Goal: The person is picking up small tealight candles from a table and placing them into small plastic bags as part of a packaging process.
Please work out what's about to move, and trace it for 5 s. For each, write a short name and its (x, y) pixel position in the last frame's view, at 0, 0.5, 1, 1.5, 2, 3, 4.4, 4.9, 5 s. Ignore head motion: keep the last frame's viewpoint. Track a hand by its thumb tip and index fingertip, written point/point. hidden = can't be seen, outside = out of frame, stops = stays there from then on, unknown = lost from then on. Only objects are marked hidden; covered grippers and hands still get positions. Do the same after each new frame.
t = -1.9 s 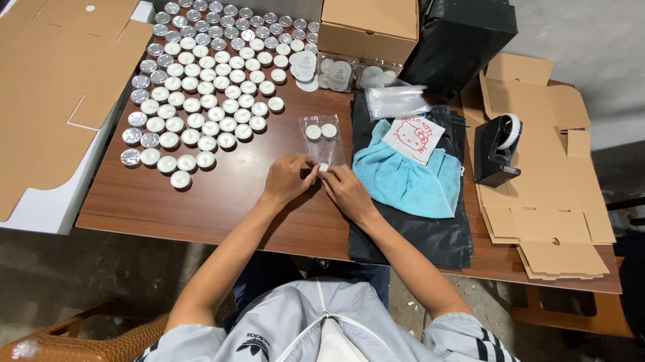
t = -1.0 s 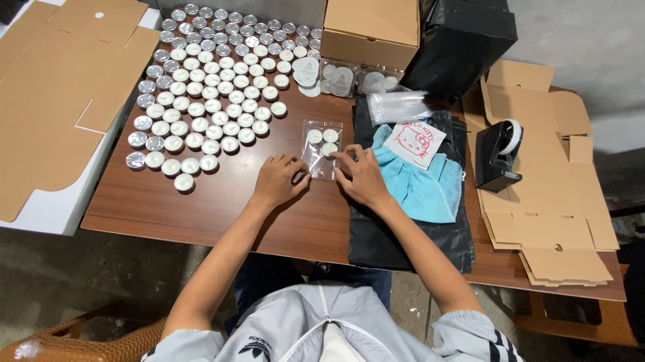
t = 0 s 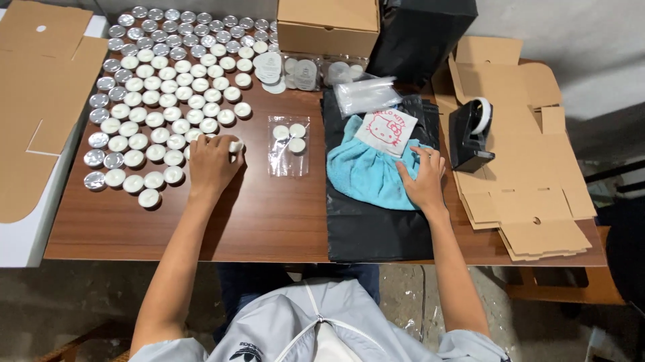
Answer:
white tealight candle: (236, 147) (369, 176) (376, 168) (366, 176) (379, 169) (375, 172) (375, 176) (283, 179) (282, 176)
left hand: (237, 155)/(234, 143) (365, 183)/(368, 152) (353, 190)/(353, 165) (355, 190)/(352, 165) (356, 190)/(353, 165) (356, 191)/(353, 166) (307, 180)/(301, 168) (272, 172)/(266, 169) (272, 171)/(265, 168)
right hand: (398, 163)/(411, 150) (384, 175)/(386, 160) (370, 175)/(375, 161) (362, 185)/(365, 176) (375, 182)/(377, 165) (371, 177)/(374, 164) (371, 187)/(375, 170) (287, 184)/(292, 169) (287, 183)/(294, 175)

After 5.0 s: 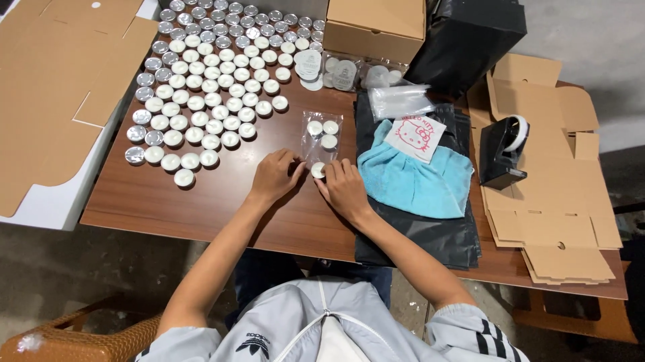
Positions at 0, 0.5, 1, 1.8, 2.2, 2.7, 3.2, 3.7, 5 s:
clear plastic bag: (321, 142) (320, 138) (314, 154) (313, 152) (315, 153) (314, 151) stops
white tealight candle: (319, 170) (305, 151) (305, 151) (305, 151) (305, 151) hidden hidden hidden hidden
round paper label: (308, 63) (308, 63) (308, 63) (306, 66) (317, 194) (314, 159) (310, 151) (309, 144) (325, 140)
left hand: (305, 164)/(298, 161) (305, 165)/(300, 162) (294, 160)/(286, 162) (299, 174)/(288, 162) (302, 176)/(296, 174) (302, 172)/(298, 170) (302, 171)/(298, 167) (302, 170)/(297, 168) (399, 188)/(398, 182)
right hand: (317, 178)/(326, 171) (318, 175)/(321, 165) (315, 107)/(315, 103) (319, 71)/(322, 74) (326, 202)/(326, 198) (311, 172)/(317, 175) (314, 168)/(315, 169) (306, 164)/(309, 151) (516, 164)/(525, 178)

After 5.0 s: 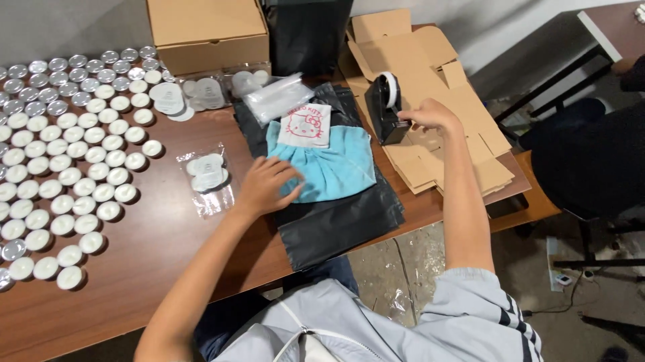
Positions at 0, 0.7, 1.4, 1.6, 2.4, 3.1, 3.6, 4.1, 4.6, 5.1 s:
clear plastic bag: (208, 180) (208, 180) (208, 180) (208, 180) (218, 171) (230, 192) (232, 192) (243, 200) (239, 193) (238, 190)
left hand: (303, 184)/(299, 178) (399, 131)/(392, 113) (397, 136)/(389, 104) (383, 141)/(387, 108) (206, 206)/(201, 206) (183, 174)/(188, 173) (204, 189)/(207, 185) (224, 206)/(218, 200) (232, 215)/(223, 196) (233, 210)/(225, 195)
right hand: (397, 116)/(411, 124) (406, 113)/(415, 119) (395, 134)/(397, 138) (403, 145)/(405, 147) (239, 193)/(230, 182) (235, 163)/(237, 125) (247, 176)/(237, 151) (250, 181)/(235, 167) (249, 182)/(236, 175) (238, 187)/(231, 183)

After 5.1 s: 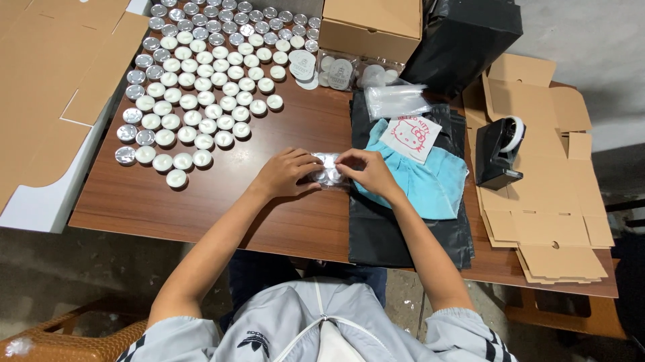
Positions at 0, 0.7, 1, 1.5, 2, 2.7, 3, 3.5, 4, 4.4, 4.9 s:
clear plastic bag: (329, 170) (327, 170) (328, 170) (330, 168) (330, 170) (332, 138) (333, 114) (330, 125) stops
white tealight candle: (274, 102) (274, 102) (274, 102) (274, 102) (274, 102) (274, 102) (274, 102) (274, 102) (282, 118) (333, 181) (385, 179)
left hand: (320, 186)/(320, 170) (321, 188)/(319, 165) (321, 187)/(324, 167) (322, 185)/(326, 167) (320, 185)/(328, 176) (317, 145)/(318, 130) (320, 139)/(320, 120) (312, 127)/(310, 119) (283, 128)/(282, 112) (334, 196)/(334, 159) (371, 182)/(376, 158)
right hand: (338, 168)/(334, 162) (330, 171)/(342, 156) (333, 165)/(343, 155) (346, 177)/(348, 155) (342, 159)/(343, 144) (341, 147)/(338, 134) (337, 139)/(335, 127) (344, 147)/(338, 134) (383, 154)/(385, 142) (361, 196)/(358, 170) (383, 191)/(384, 171)

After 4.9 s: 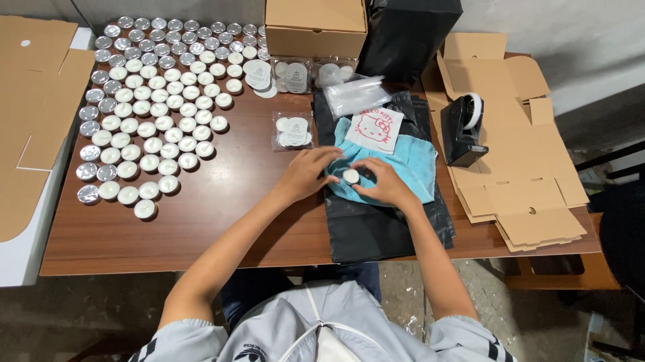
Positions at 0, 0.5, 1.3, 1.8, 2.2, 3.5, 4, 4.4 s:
white tealight candle: (351, 176) (354, 169) (364, 166) (357, 179) (355, 180) (355, 180) (352, 172) (352, 169)
clear plastic bag: hidden hidden hidden hidden (361, 93) (303, 175) (251, 184) (251, 184)
left hand: (340, 180)/(340, 156) (341, 186)/(340, 164) (340, 188)/(338, 163) (340, 187)/(339, 164) (340, 185)/(341, 165) (292, 152)/(291, 147) (311, 179)/(305, 161) (342, 183)/(337, 160)
right hand: (352, 187)/(350, 168) (349, 177)/(353, 161) (357, 176)/(361, 160) (356, 182)/(359, 163) (391, 90)/(395, 86) (357, 148)/(358, 128) (344, 183)/(352, 162) (345, 182)/(350, 162)

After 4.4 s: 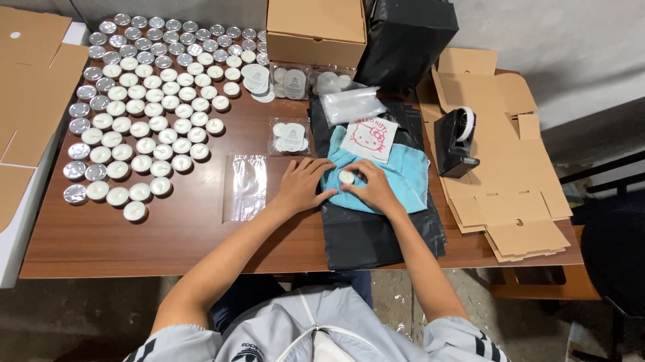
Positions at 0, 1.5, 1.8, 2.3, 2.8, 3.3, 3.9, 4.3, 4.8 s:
right hand: (339, 189)/(344, 169) (344, 198)/(345, 170) (343, 192)/(345, 175) (344, 189)/(348, 170) (348, 178)/(351, 166) (346, 181)/(345, 169) (350, 182)/(351, 172) (343, 181)/(344, 168) (351, 185)/(351, 166)

